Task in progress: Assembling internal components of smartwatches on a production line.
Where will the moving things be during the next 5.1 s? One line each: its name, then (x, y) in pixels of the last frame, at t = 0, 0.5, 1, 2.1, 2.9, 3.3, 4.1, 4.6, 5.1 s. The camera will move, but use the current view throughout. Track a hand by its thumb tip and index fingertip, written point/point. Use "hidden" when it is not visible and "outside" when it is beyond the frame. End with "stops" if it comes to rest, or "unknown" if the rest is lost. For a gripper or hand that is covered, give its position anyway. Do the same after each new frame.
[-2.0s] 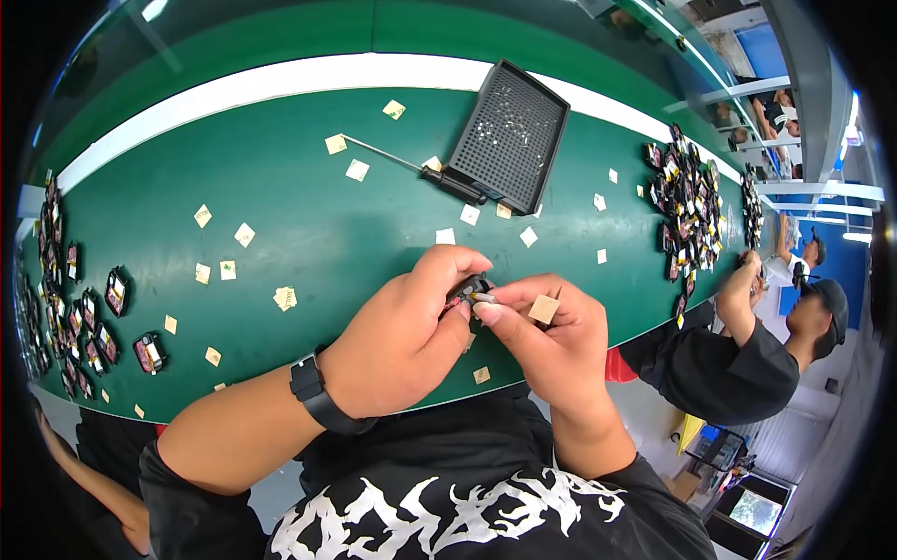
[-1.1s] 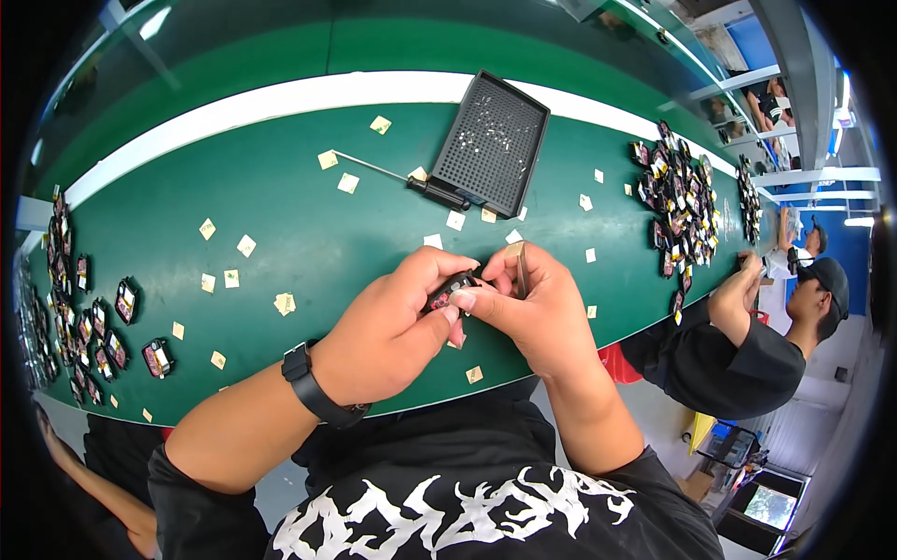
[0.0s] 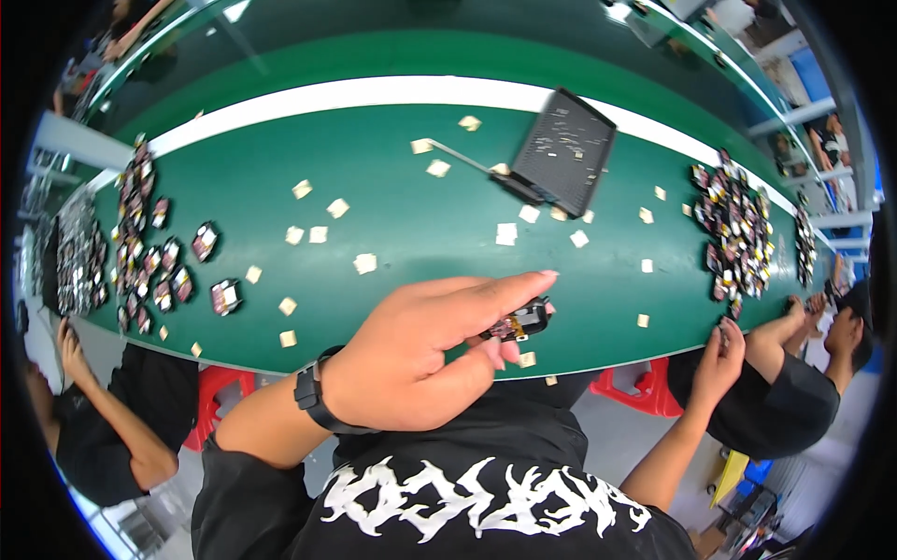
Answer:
metal tweezers: hidden hidden (565, 423) (534, 349) (539, 335) (576, 338) (567, 306) (568, 287) (563, 282)
black smartwatch case with red circuit board: (519, 321) (206, 245) (195, 205) stops
black smartwatch case with red circuit board: (729, 322) (737, 328) (583, 329) (502, 253) (494, 249) (493, 257) (492, 265) (493, 263) (500, 277)
small beige adhesive backing square: hidden hidden hidden (509, 284) (511, 284) (573, 260) (562, 284) (560, 253) (562, 241)
left hand: (472, 346)/(544, 277) (209, 242)/(201, 222) (313, 191)/(307, 147) (489, 284)/(518, 249) (492, 281)/(517, 245) (491, 289)/(517, 248) (484, 294)/(516, 254) stops
right hand: (718, 332)/(724, 323) (734, 334)/(742, 323) (571, 372)/(578, 378) (509, 295)/(509, 328) (505, 297)/(530, 311) (545, 290)/(563, 251) (521, 293)/(522, 286) (519, 289)/(519, 283) (513, 290)/(536, 280)

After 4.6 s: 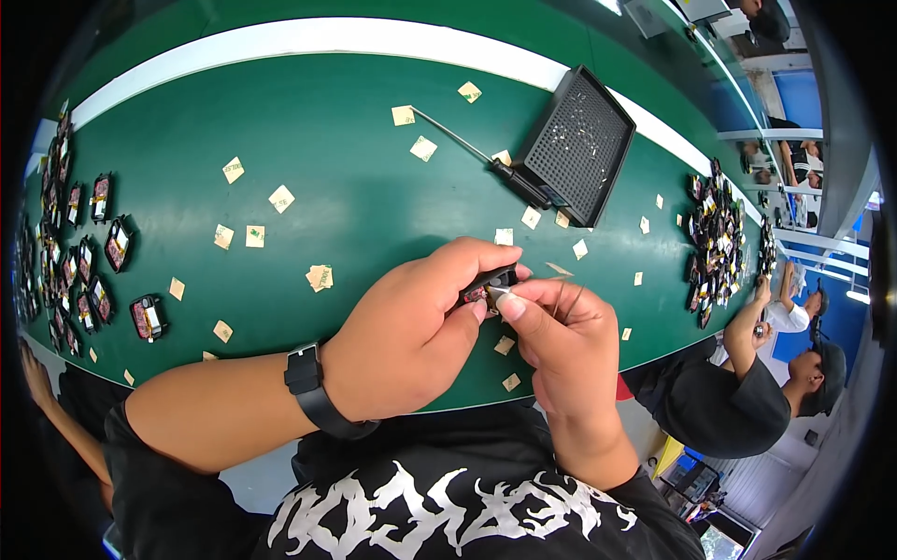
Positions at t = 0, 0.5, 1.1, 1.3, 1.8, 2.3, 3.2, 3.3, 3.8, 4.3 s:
metal tweezers: (563, 308) (554, 298) (560, 309) (563, 313) (569, 324) (559, 346) (545, 378) (546, 376) (537, 365) (529, 371)
black smartwatch case with red circuit board: (488, 288) (495, 297) (497, 308) (498, 309) (502, 323) (499, 331) (504, 331) (504, 333) (509, 343) (507, 350)
small beige adhesive backing square: (559, 269) (559, 250) (558, 270) (556, 266) (567, 269) (576, 281) (542, 295) stops
left hand: (468, 307)/(507, 260) (472, 313)/(511, 266) (478, 327)/(501, 306) (484, 326)/(503, 306) (485, 335)/(532, 289) (467, 340)/(530, 285) (471, 347)/(530, 287) (468, 344)/(531, 285) (471, 346)/(536, 297) (467, 352)/(538, 303)
right hand: (504, 306)/(504, 297) (495, 304)/(521, 292) (515, 310)/(519, 313) (516, 304)/(522, 315) (528, 321)/(527, 307) (519, 330)/(521, 308) (527, 392)/(545, 364) (550, 383)/(558, 362) (551, 370)/(554, 350) (546, 385)/(542, 355)

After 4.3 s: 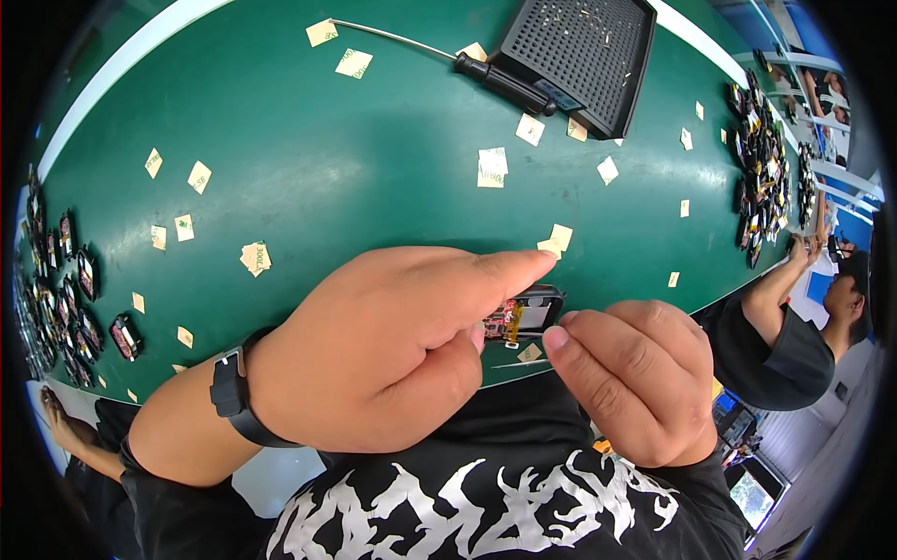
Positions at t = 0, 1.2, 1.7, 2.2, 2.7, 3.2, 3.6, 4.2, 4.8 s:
metal tweezers: (549, 347) (552, 352) (539, 345) (575, 351) (732, 278) (715, 308) (691, 343) (616, 427) (602, 378)
black smartwatch case with red circuit board: (523, 314) (515, 294) (518, 306) (515, 303) (460, 281) (143, 304) (129, 342) stops
black smartwatch case with red circuit board: hidden hidden hidden (761, 248) (761, 248) (741, 257) (743, 258) (675, 429) (580, 315)
left hand: (458, 331)/(554, 254) (442, 318)/(524, 249) (447, 323)/(542, 255) (451, 322)/(549, 256) (457, 295)/(495, 245) (129, 325)/(116, 312) (95, 315)/(96, 322) (613, 379)/(616, 260) (529, 294)/(557, 254)
right hand: (573, 362)/(566, 328) (566, 355)/(573, 330) (557, 364)/(557, 328) (601, 356)/(600, 335) (724, 260)/(744, 253) (724, 231)/(726, 233) (725, 238)/(722, 244) (606, 382)/(646, 393) (597, 357)/(583, 331)

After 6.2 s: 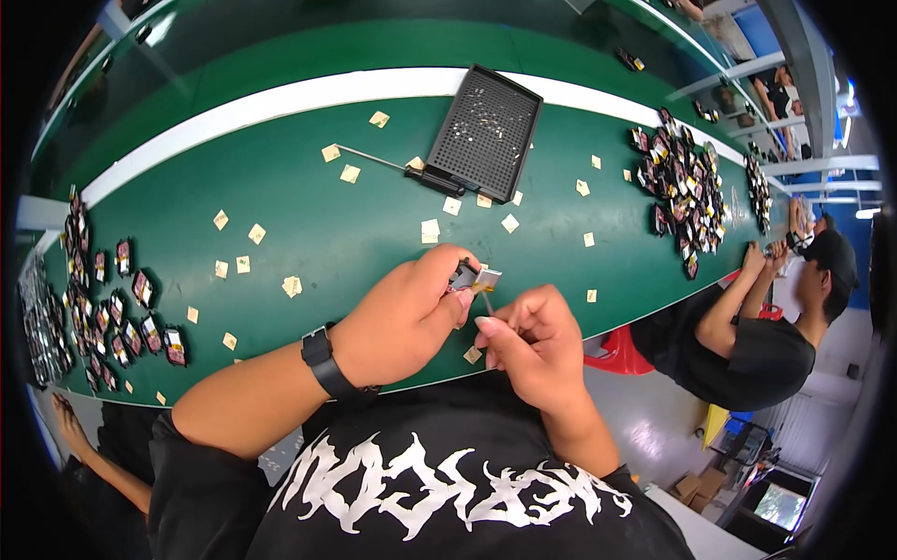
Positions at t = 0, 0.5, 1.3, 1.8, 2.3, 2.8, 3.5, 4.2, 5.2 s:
metal tweezers: (502, 329) (534, 296) (529, 290) (523, 282) (530, 285) (542, 346) (513, 337) (508, 335) (542, 354)
black smartwatch case with red circuit board: (467, 276) (467, 282) (472, 285) (468, 289) (475, 292) (478, 303) (484, 313) stops
small beige adhesive backing square: hidden (530, 269) (514, 271) (508, 257) (521, 260) (504, 263) (479, 267) stops
left hand: (464, 295)/(471, 267) (458, 296)/(474, 271) (451, 309)/(488, 257) (467, 308)/(494, 250) (463, 306)/(491, 274) (438, 323)/(496, 281) (447, 324)/(508, 288) (454, 320)/(508, 286) (465, 317)/(498, 286)
right hand: (481, 322)/(512, 318) (491, 295)/(493, 291) (477, 300)/(484, 291) (478, 290)/(479, 288) (497, 292)/(492, 289) (508, 355)/(543, 352) (526, 352)/(523, 329) (525, 354)/(521, 331) (558, 367)/(556, 351)

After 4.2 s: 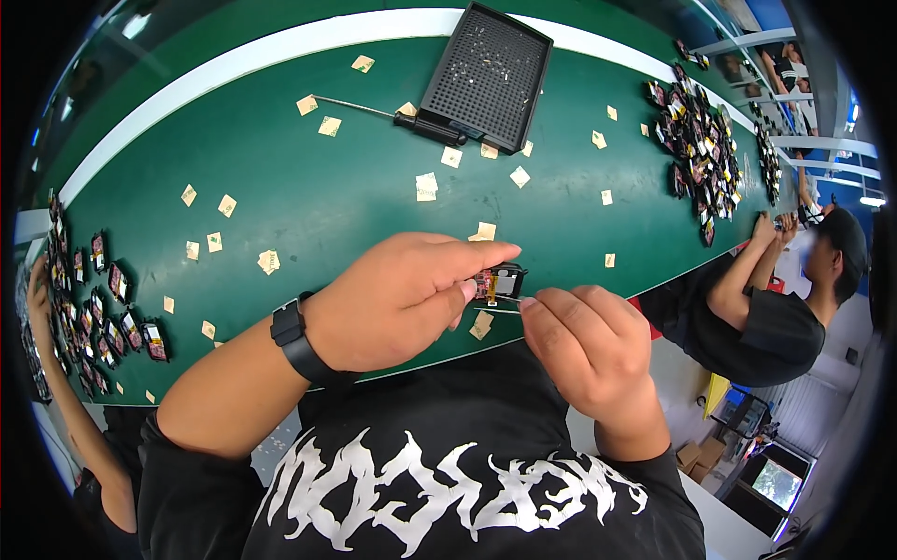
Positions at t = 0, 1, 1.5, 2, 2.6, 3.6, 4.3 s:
metal tweezers: (521, 307) (560, 328) (562, 369) (500, 423) (383, 424) (602, 226) hidden
black smartwatch case with red circuit board: (496, 283) (488, 279) (487, 291) (454, 384) (353, 394) (143, 281) (146, 235)
left hand: (459, 291)/(520, 249) (471, 287)/(509, 250) (446, 320)/(504, 254) (373, 414)/(483, 326) (284, 419)/(351, 345) (148, 287)/(141, 280) unknown
right hand: (540, 328)/(537, 303) (576, 342)/(576, 325) (568, 369)/(582, 361) (532, 420)/(535, 415) (439, 433)/(408, 422) (586, 225)/(600, 217) (664, 145)/(674, 132)

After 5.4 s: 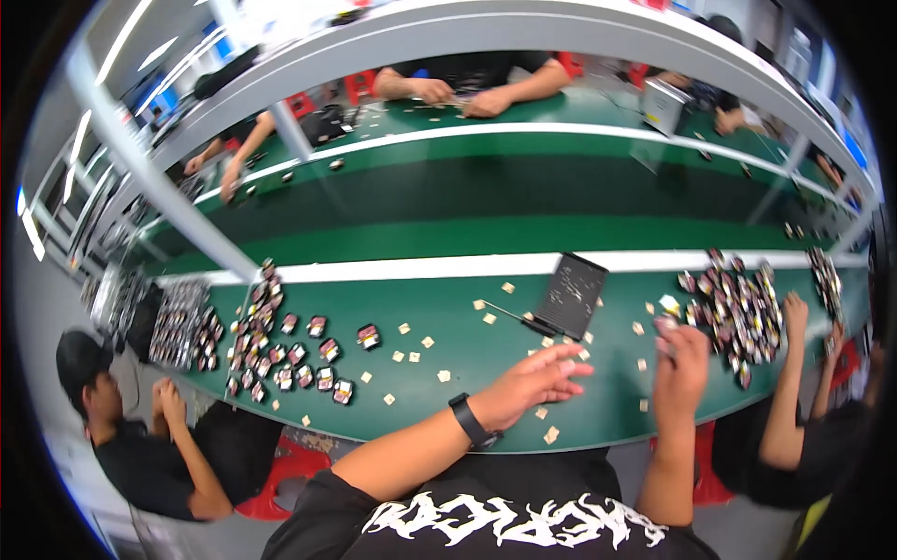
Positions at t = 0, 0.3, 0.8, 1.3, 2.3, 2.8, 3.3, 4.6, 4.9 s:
metal tweezers: (667, 358) (561, 401) (562, 408) (555, 403) (574, 379) (578, 389) (578, 372) (575, 396) (604, 426)
black smartwatch case with red circuit board: (669, 323) (561, 363) (535, 359) (534, 363) (536, 372) (536, 375) (541, 385) (521, 402) (521, 407)
small beige adhesive backing square: hidden (569, 362) hidden hidden (566, 364) (570, 385) (579, 349) (570, 395) hidden
left hand: (562, 364)/(580, 353) (551, 364)/(573, 351) (538, 368)/(549, 345) (531, 367)/(542, 354) (536, 372)/(549, 365) (535, 381)/(545, 374) (531, 394)/(546, 383) (499, 415)/(533, 387) (498, 420)/(532, 386)
right hand: (664, 346)/(668, 330) (557, 391)/(565, 378) (551, 391)/(562, 386) (542, 379)/(558, 386) (553, 374)/(554, 372) (551, 381)/(551, 376) (542, 384)/(557, 377) (543, 405)/(547, 402) (570, 422)/(587, 423)

